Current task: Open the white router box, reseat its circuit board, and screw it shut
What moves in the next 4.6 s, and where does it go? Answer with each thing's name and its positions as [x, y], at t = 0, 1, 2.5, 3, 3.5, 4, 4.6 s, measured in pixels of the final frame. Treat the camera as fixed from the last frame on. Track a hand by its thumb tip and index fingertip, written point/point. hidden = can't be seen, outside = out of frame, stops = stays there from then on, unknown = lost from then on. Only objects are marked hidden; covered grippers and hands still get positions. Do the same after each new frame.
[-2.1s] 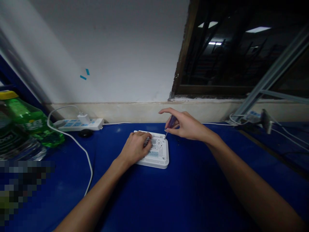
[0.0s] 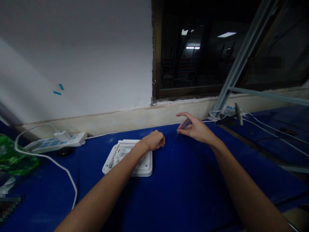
small screwdriver with translucent handle: [183, 126] [186, 126] [186, 126] [178, 127] [158, 135] [155, 133] [159, 133]
tiny metal screw: [172, 150] [172, 150] [165, 146] stops
left hand: [159, 145]/[163, 147] [166, 146]/[169, 149] [161, 146]/[167, 147] [149, 150]/[150, 140] [141, 170]/[138, 143] [128, 143]/[130, 143] [132, 144]/[134, 140]
right hand: [178, 132]/[176, 117] [181, 130]/[180, 116] [180, 131]/[180, 117] [172, 131]/[173, 115] [151, 137]/[161, 129] [151, 133]/[161, 129] [151, 135]/[159, 126]

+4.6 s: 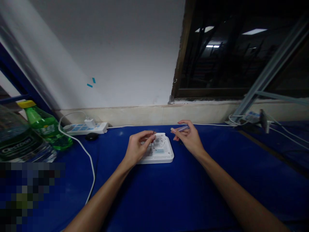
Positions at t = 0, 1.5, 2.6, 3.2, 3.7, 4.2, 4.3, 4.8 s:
small screwdriver with translucent handle: [180, 130] [168, 148] [188, 146] [185, 154] [180, 153] [181, 147] [181, 145] [181, 143]
left hand: [155, 137]/[156, 133] [158, 149]/[157, 142] [162, 165]/[159, 138] [160, 166]/[160, 137] [159, 160]/[157, 133] [157, 167]/[158, 137] stops
right hand: [172, 130]/[179, 123] [164, 151]/[160, 150] [186, 149]/[183, 149] [181, 154]/[184, 159] [177, 152]/[180, 157] [179, 147]/[179, 153] [179, 146]/[179, 151] [178, 145]/[180, 150]

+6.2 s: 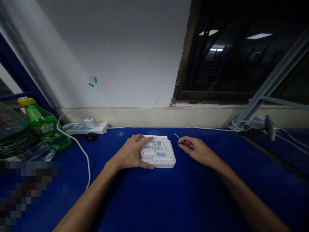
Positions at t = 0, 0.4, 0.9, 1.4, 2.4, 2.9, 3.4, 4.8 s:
white router cover with label: [155, 151] [160, 142] [157, 143] [153, 130] [143, 139] [142, 147] [143, 147] [144, 149]
small screwdriver with translucent handle: [184, 142] [183, 152] [182, 165] stops
left hand: [152, 170]/[153, 138] [157, 157]/[153, 129] [154, 155]/[150, 127] [139, 132]/[141, 129] [133, 132]/[132, 128] [134, 135]/[132, 136] [136, 135]/[134, 136] [138, 134]/[136, 135]
right hand: [179, 145]/[178, 146] [179, 152]/[176, 147] [176, 147]/[166, 139] [166, 140]/[167, 128] [158, 142]/[156, 136] [153, 142]/[152, 141] stops

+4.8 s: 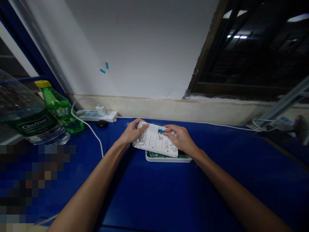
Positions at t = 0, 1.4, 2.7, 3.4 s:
white router cover with label: [155, 140] [198, 130] [217, 139] [217, 139]
white router shell: [168, 155] [168, 155] [172, 148] [169, 148]
small screwdriver with translucent handle: [194, 160] [194, 160] [196, 155] [194, 140]
left hand: [150, 125]/[147, 126] [183, 117]/[182, 116] [172, 165]/[172, 133] [171, 165]/[170, 133]
right hand: [164, 133]/[164, 133] [203, 118]/[203, 112] [192, 149]/[193, 146] [188, 136]/[185, 135]

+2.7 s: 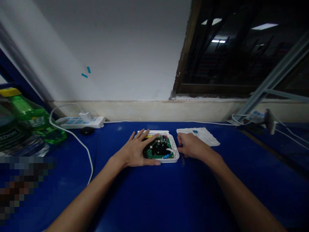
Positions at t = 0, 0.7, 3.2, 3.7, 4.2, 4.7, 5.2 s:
small screwdriver with translucent handle: [182, 153] [176, 139] [176, 141] [176, 141] [178, 138] [184, 142] [184, 150]
right hand: [179, 148]/[180, 145] [173, 136]/[172, 135] [171, 139]/[172, 142] [172, 139]/[173, 141] [173, 136]/[174, 137] [181, 143]/[178, 144] [181, 153]/[180, 156]

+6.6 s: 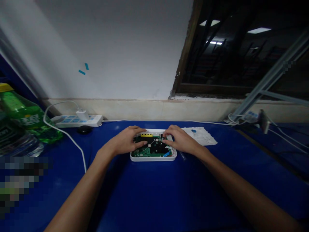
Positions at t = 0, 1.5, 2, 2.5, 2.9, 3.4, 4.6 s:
left hand: [148, 142]/[148, 131] [148, 154]/[147, 135] [146, 156]/[147, 134] [147, 159]/[147, 135] [144, 158]/[148, 135] [141, 154]/[153, 135] [144, 151]/[160, 141]

